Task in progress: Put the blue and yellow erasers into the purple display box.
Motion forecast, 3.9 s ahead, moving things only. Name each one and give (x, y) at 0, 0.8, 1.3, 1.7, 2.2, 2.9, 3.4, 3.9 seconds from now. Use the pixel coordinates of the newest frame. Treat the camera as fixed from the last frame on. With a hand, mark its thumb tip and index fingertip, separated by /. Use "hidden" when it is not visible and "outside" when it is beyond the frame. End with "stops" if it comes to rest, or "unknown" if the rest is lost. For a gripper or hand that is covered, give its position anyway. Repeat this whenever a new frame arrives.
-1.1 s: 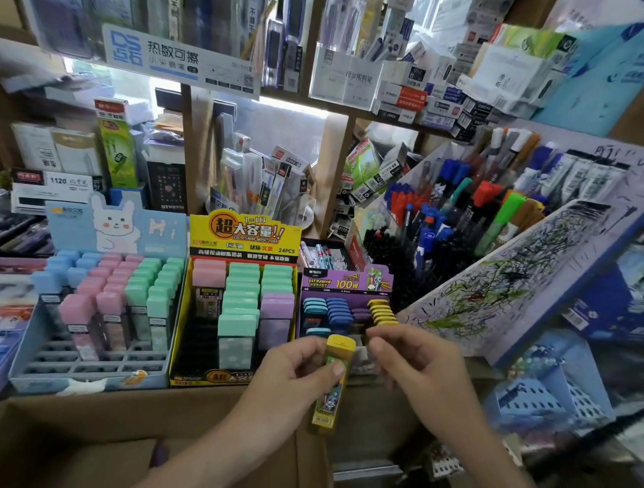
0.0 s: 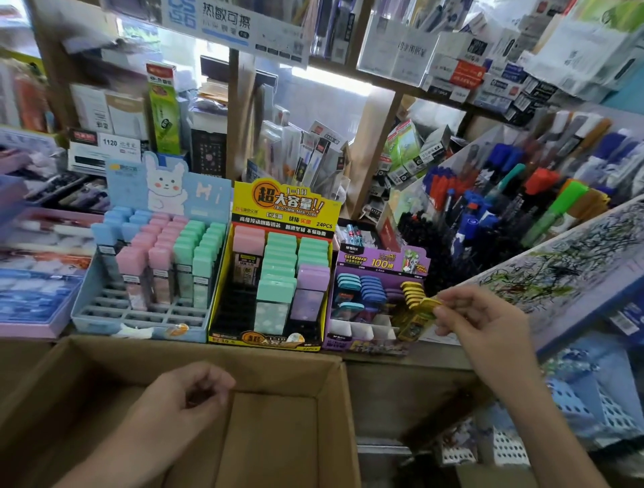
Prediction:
purple eraser case: (187, 424) (187, 424) (187, 424) (198, 455) (201, 458) (408, 322) (399, 292) (391, 294)
left hand: (216, 410)/(236, 392) (143, 440)/(163, 387) (134, 456)/(153, 394) (156, 454)/(175, 403) (175, 439)/(190, 409) (244, 427)/(235, 423) (238, 421)/(238, 403) (238, 426)/(231, 419)
right hand: (437, 313)/(437, 302) (222, 408)/(218, 409) (184, 413)/(205, 441) (187, 446)/(204, 406) (202, 439)/(207, 414) (425, 316)/(419, 304) (413, 285)/(410, 276) (397, 297)/(396, 291)

